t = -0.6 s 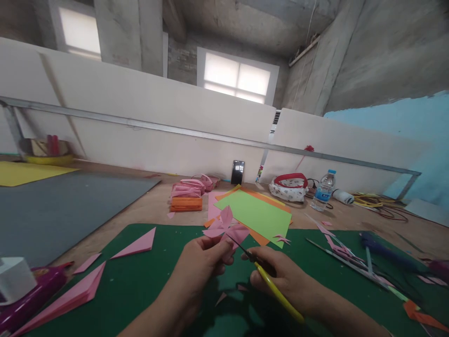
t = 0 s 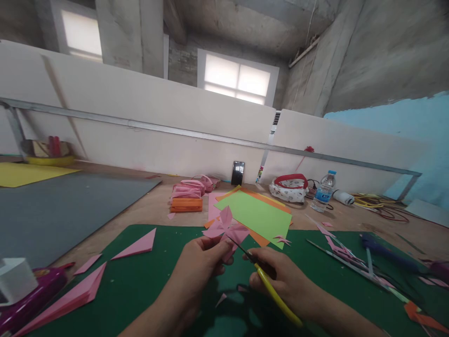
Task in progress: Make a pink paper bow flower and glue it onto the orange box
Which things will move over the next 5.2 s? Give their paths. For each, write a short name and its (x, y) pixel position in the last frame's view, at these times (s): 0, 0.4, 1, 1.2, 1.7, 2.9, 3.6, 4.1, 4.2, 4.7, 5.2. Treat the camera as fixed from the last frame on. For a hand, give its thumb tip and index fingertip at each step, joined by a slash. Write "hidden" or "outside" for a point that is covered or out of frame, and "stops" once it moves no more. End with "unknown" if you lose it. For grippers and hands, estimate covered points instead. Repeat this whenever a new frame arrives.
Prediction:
yellow and red handled scissors: (258, 268) (258, 268) (258, 267) (258, 267) (259, 266) (258, 269) (257, 268) (258, 267) (258, 267) (258, 268) (269, 269)
pink paper bow cutout: (226, 230) (226, 230) (226, 231) (226, 231) (229, 235) (236, 240) (235, 238) (237, 240) (236, 240) (236, 241) (241, 252)
left hand: (237, 238)/(235, 247) (236, 238)/(236, 248) (238, 237)/(236, 248) (238, 238)/(236, 248) (241, 242)/(239, 253) (246, 253)/(241, 266) (246, 253)/(244, 262) (247, 254)/(243, 267) (248, 253)/(243, 267) (246, 253)/(240, 270) (242, 234)/(237, 238)
right hand: (249, 281)/(247, 274) (249, 280)/(245, 275) (246, 281)/(245, 276) (247, 281)/(246, 277) (248, 284)/(245, 273) (251, 281)/(253, 283) (251, 284)/(249, 276) (250, 282)/(248, 277) (250, 283)/(247, 276) (251, 282)/(247, 277) (261, 285)/(265, 292)

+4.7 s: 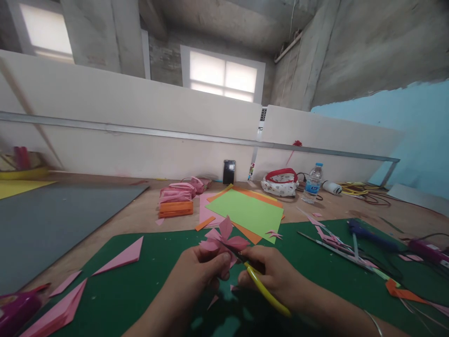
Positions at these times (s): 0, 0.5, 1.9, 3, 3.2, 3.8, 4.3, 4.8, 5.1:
yellow and red handled scissors: (248, 266) (257, 267) (265, 251) (262, 271) (258, 270) (257, 271) stops
pink paper bow cutout: (224, 242) (228, 253) (234, 254) (215, 238) (217, 240) (223, 242) (230, 244) stops
left hand: (235, 253)/(229, 271) (227, 235)/(225, 239) (238, 250)/(230, 241) (219, 238)/(211, 228) (220, 238)/(215, 231) (229, 240)/(221, 235) (235, 246)/(228, 233) (234, 247)/(227, 236) (233, 247)/(226, 232)
right hand: (240, 281)/(237, 276) (248, 284)/(254, 289) (243, 266)/(245, 250) (254, 291)/(250, 282) (248, 289)/(245, 278) (246, 287)/(246, 281) (245, 287)/(251, 281) stops

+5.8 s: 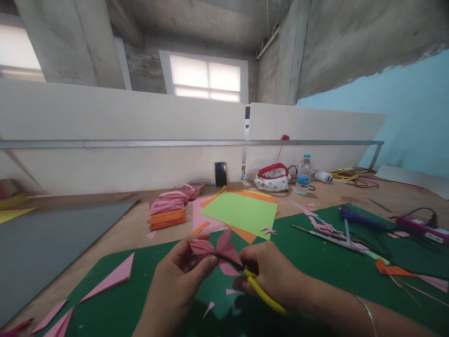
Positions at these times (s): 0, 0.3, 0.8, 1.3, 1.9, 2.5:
yellow and red handled scissors: (248, 274) (248, 274) (248, 273) (259, 236) (252, 249) (248, 253)
pink paper bow cutout: (216, 252) (216, 252) (217, 252) (213, 250) (226, 260) (223, 262)
left hand: (220, 252)/(213, 237) (220, 252)/(212, 237) (222, 251)/(215, 239) (219, 249)/(208, 236) (236, 264)/(226, 247) (231, 261)/(220, 248)
right hand: (243, 289)/(242, 283) (242, 287)/(242, 282) (242, 296)/(242, 283) (247, 244)/(242, 238) (232, 270)/(233, 245) (232, 270)/(231, 249)

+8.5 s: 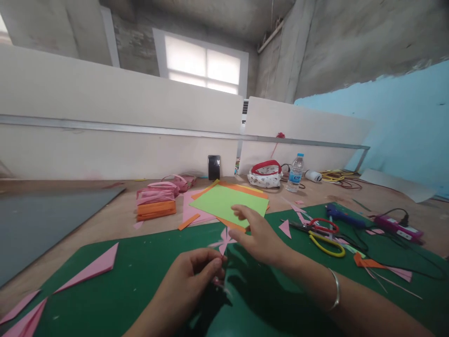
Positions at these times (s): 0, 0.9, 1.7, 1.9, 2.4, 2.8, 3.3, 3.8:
pink paper bow cutout: (224, 242) (245, 271) (239, 275) (236, 289) (229, 304) stops
pink paper bow cutout: (217, 280) (208, 274) (144, 268) stops
left hand: (228, 259)/(228, 271) (210, 252)/(212, 259) (236, 260)/(238, 265) (236, 280)/(233, 266) (207, 274)/(215, 276) (222, 255)/(219, 251) (229, 260)/(224, 269) (209, 238)/(209, 256)
right hand: (231, 233)/(227, 216) (226, 257)/(231, 258) (224, 251)/(227, 256) (222, 248)/(226, 260) (244, 242)/(232, 246) (225, 265)/(224, 257) (221, 267)/(221, 257) (234, 281)/(229, 275)

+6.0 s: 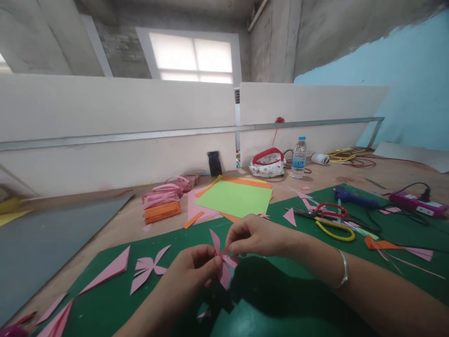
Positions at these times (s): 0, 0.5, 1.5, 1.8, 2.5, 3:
pink paper bow cutout: (222, 256) (211, 258) (213, 263) (215, 265) (217, 267) (217, 269)
left hand: (229, 259)/(223, 274) (219, 256)/(217, 269) (218, 265)/(219, 267) (220, 266)/(220, 272) (223, 268)/(222, 271) (224, 264)/(222, 277)
right hand: (229, 255)/(229, 258) (222, 253)/(221, 257) (220, 259)/(218, 264) (221, 263)/(219, 267) (226, 258)/(221, 265) (224, 262)/(222, 266)

